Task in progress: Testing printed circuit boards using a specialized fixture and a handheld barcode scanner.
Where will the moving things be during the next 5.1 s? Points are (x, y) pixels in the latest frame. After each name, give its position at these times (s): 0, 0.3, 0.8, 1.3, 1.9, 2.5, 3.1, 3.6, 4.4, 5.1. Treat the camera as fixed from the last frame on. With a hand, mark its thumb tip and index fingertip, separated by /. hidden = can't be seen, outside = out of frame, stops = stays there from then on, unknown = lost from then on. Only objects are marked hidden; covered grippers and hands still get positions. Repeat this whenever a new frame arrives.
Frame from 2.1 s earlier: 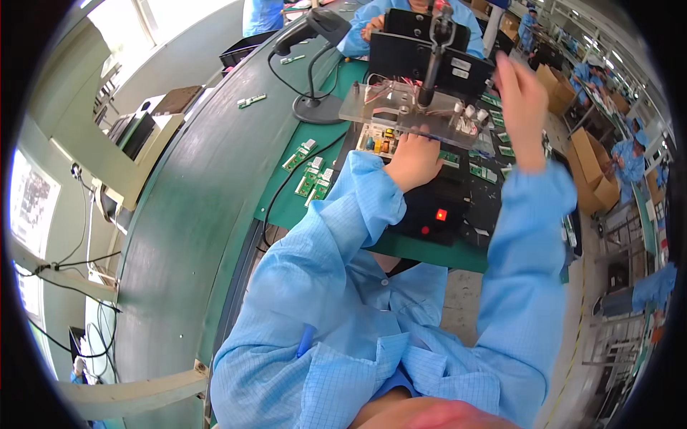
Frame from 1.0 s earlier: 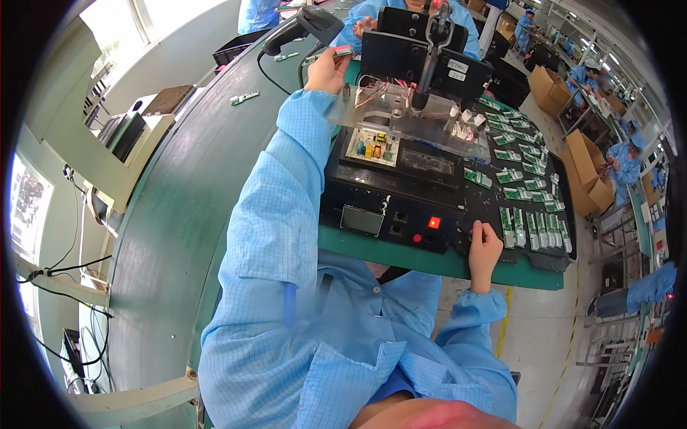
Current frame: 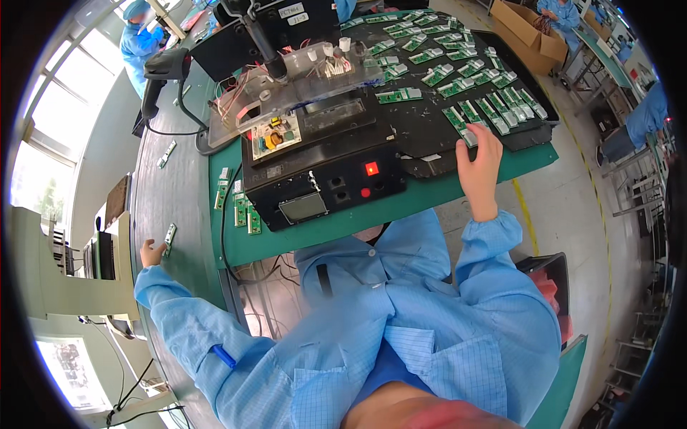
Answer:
green circuit board with white connectors: (459, 125) (446, 136) (433, 150) (344, 127) (348, 108) (331, 112) stops
red-handled toggle clamp lever: hidden hidden hidden hidden hidden hidden (226, 60) (265, 38) stops
clear acrylic press plate with wires: (288, 93) (288, 93) (288, 93) (288, 93) (288, 93) (288, 93) (306, 113) (299, 112) stops
left hand: (163, 244)/(156, 241) (167, 207)/(162, 201) (206, 197)/(204, 191) (213, 197)/(212, 190) (211, 195)/(209, 186) outside (258, 43)/(242, 24) (326, 123)/(306, 80) (355, 156)/(310, 71) (356, 151)/(310, 73)
right hand: (461, 142)/(465, 130) (458, 153)/(448, 136) (438, 156)/(425, 142) (350, 126)/(345, 113) (313, 127)/(306, 107) (381, 208)/(371, 182) (382, 206)/(374, 181) (384, 171)/(383, 121) (349, 105)/(325, 56) (344, 92)/(339, 81)

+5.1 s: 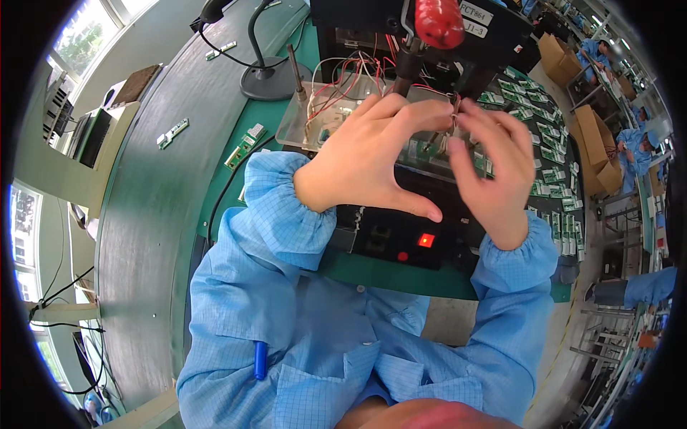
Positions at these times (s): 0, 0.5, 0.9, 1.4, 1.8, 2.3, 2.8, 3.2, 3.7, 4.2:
left hand: (429, 218)/(445, 102) (430, 211)/(441, 103) (434, 206)/(444, 106) (433, 202)/(444, 105) (430, 199)/(440, 103) stops
right hand: (455, 142)/(461, 129) (455, 153)/(465, 116) (451, 159)/(464, 112) (453, 170)/(462, 118) (450, 170)/(464, 114) (456, 168)/(476, 114) (450, 170)/(463, 119) (453, 169)/(462, 111) (453, 167)/(464, 111) (454, 163)/(462, 112)

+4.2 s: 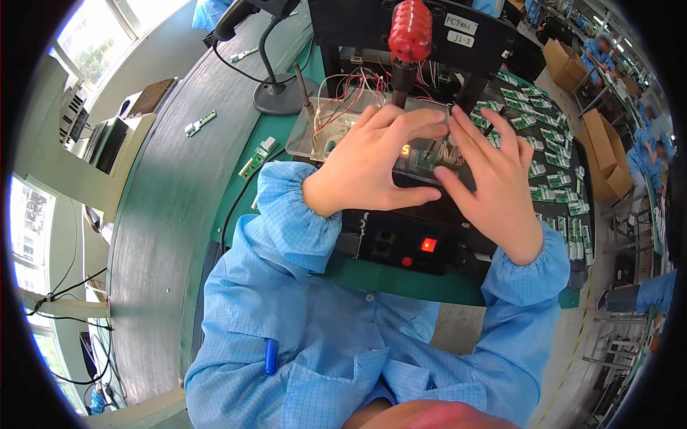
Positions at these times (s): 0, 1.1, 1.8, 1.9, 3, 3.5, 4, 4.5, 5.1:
left hand: (429, 194)/(436, 113) (423, 183)/(437, 112) (426, 181)/(441, 113) (425, 182)/(440, 112) (420, 181)/(437, 105) (422, 183)/(438, 107) stops
right hand: (453, 169)/(458, 119) (461, 142)/(461, 130) (458, 141)/(464, 137) (458, 140)/(464, 138) (458, 139)/(461, 137) (461, 141)/(466, 131) (466, 140)/(469, 132) (455, 143)/(460, 140) (456, 143)/(462, 142)

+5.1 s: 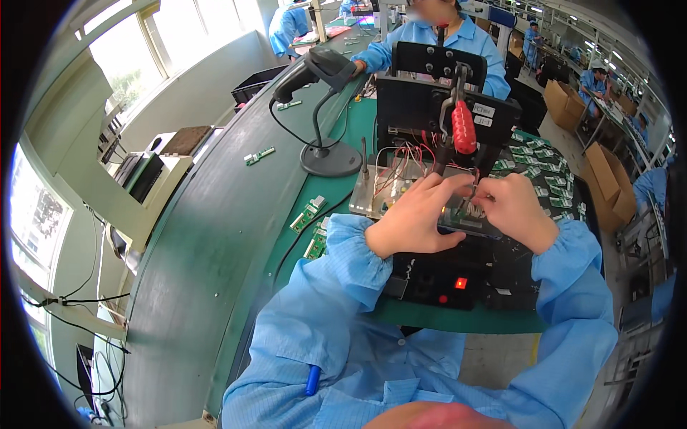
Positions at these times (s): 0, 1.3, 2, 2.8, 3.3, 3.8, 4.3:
right hand: (478, 200)/(483, 199) (477, 201)/(481, 195) (473, 221)/(486, 186) (468, 225)/(476, 193) stops

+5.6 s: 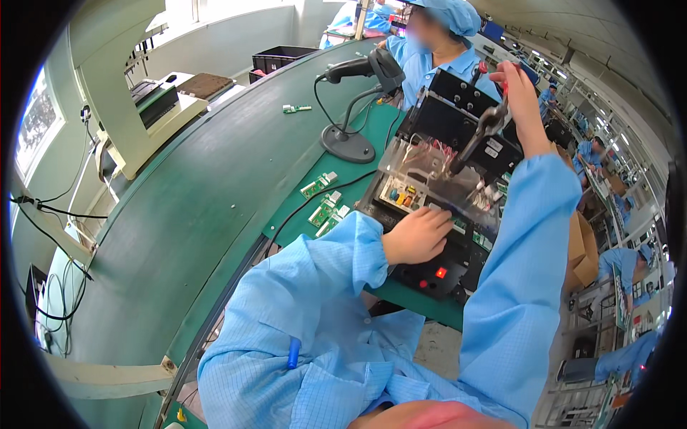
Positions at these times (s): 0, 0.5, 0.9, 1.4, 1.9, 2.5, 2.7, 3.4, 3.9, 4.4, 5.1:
green circuit board with white connectors: (455, 224) (453, 217) (438, 245) (341, 118) (372, 104) (396, 99) (385, 102) (244, 139) (213, 157) stops
red-handled toggle clamp lever: (507, 74) (496, 87) stops
left hand: (444, 245)/(451, 228) (442, 217)/(444, 205) (421, 239)/(425, 234) (350, 114)/(348, 115) (379, 98)/(381, 100) (393, 91)/(395, 93) (388, 98)/(389, 99) (243, 136)/(238, 139) (208, 153)/(204, 157) (205, 155)/(195, 153) (209, 153)/(207, 153)
right hand: (501, 64)/(495, 71) (517, 151)/(517, 142) (501, 270)/(500, 263) (475, 298)/(475, 294) stops

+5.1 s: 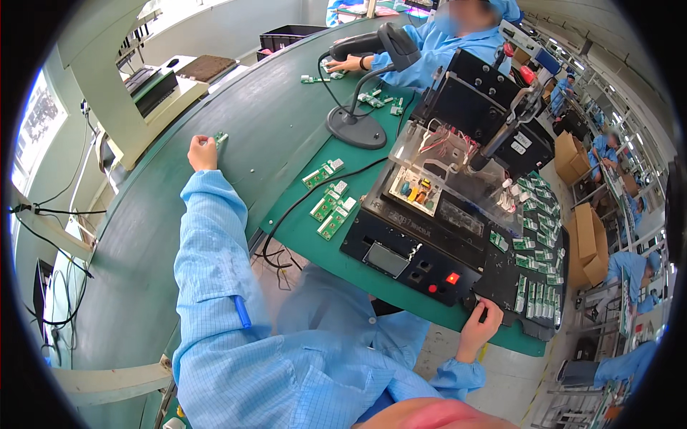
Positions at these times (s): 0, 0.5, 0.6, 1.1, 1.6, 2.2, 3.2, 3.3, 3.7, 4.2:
green circuit board with white connectors: (217, 142) (219, 138) (220, 138) (224, 137) (236, 141) (242, 141) (244, 139) (245, 139) (247, 137) (250, 136)
left hand: (208, 138)/(206, 139) (211, 136)/(209, 136) (212, 135)/(209, 136) (215, 134)/(211, 134) (226, 136)/(223, 133) (231, 134)/(226, 130) (233, 130)/(230, 127) (234, 130)/(230, 127) stops

